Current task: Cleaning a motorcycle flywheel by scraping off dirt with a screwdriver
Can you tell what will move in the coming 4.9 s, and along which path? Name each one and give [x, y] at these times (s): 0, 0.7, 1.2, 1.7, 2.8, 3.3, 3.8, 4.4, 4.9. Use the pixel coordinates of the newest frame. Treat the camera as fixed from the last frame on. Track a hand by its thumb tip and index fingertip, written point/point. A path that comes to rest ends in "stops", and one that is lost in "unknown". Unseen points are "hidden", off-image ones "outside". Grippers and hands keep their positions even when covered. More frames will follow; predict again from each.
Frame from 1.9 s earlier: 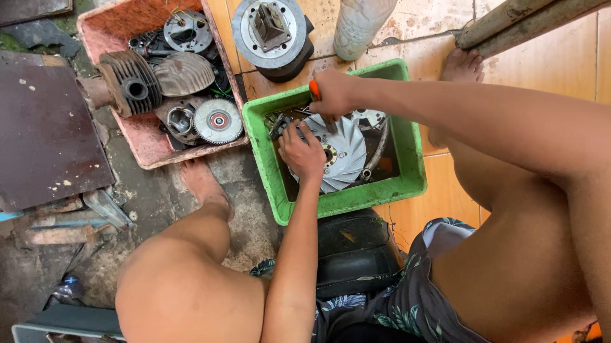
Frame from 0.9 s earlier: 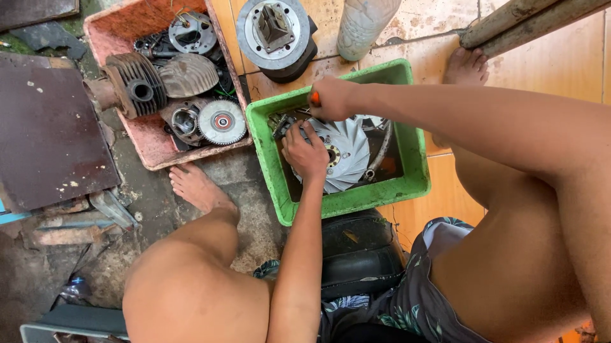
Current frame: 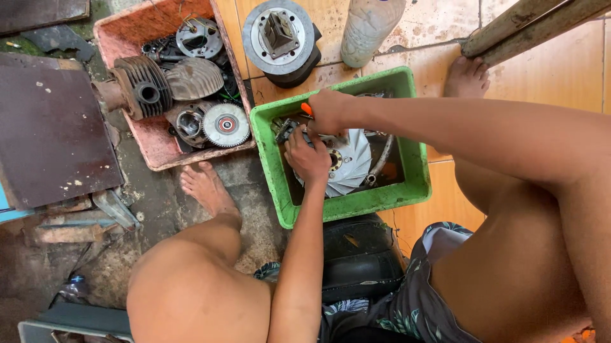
orange-handled cleaning tool: [314, 117] [325, 96] [339, 106] [342, 103] [298, 108] [328, 169] [336, 168] [354, 183] [354, 189]
left hand: [307, 128]/[305, 127] [309, 129]/[306, 128] [307, 128]/[304, 127] [295, 132]/[300, 134] [287, 149]/[296, 154] [289, 151]/[299, 153] [292, 156]/[297, 155] [293, 155]/[296, 157] [286, 152]/[298, 155]
right hand: [308, 123]/[323, 117] [317, 99]/[332, 108] [331, 110]/[338, 109] [336, 113]/[342, 114] [289, 117]/[303, 114] [340, 182]/[331, 179] [341, 181]/[341, 181] [367, 192]/[369, 192] [368, 196]/[371, 198]

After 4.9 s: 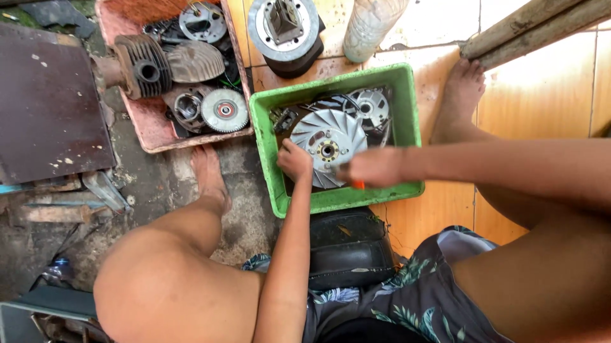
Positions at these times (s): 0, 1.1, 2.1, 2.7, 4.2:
orange-handled cleaning tool: [349, 178] [331, 157] [329, 131] [327, 160] [359, 159]
left hand: [283, 141]/[295, 145] [290, 146]/[292, 149] [290, 139]/[298, 137] [289, 139]/[297, 138] [308, 126]/[302, 144]
right hand: [363, 186]/[366, 188] [336, 169]/[335, 171] [332, 140]/[338, 144] [335, 164]/[334, 163] [365, 166]/[361, 166]

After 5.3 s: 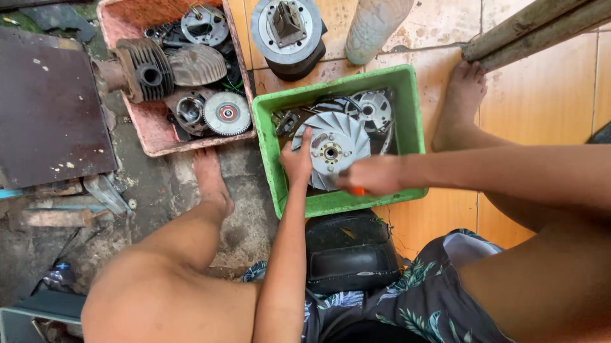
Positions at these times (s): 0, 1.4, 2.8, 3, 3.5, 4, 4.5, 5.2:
orange-handled cleaning tool: [349, 187] [341, 162] [371, 132] [361, 163] [385, 115] [361, 121] [354, 98] [343, 92]
right hand: [360, 191]/[361, 196] [337, 171]/[336, 171] [369, 141]/[368, 135] [359, 171]/[352, 169] [380, 123]/[380, 119] [349, 136]/[351, 133] [350, 105]/[351, 104] [333, 100]/[337, 98]

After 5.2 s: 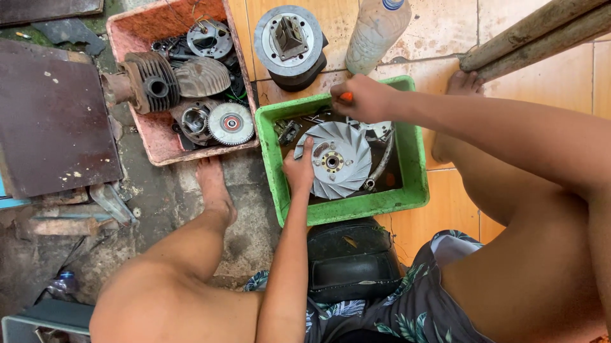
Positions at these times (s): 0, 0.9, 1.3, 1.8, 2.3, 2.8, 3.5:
orange-handled cleaning tool: [344, 102] [314, 120] [302, 130] [301, 142] [301, 154] [303, 158] [357, 167]
left hand: [313, 139]/[308, 157] [307, 140]/[308, 157] [289, 145]/[301, 149] [296, 161]/[278, 151] [275, 161]/[289, 151] [273, 158]/[296, 153] [294, 142]/[294, 154]
right hand: [334, 110]/[338, 109] [304, 128]/[313, 130] [306, 138]/[314, 129] [305, 143]/[311, 137] [302, 156]/[304, 152] [306, 165]/[310, 156] [370, 162]/[338, 156]

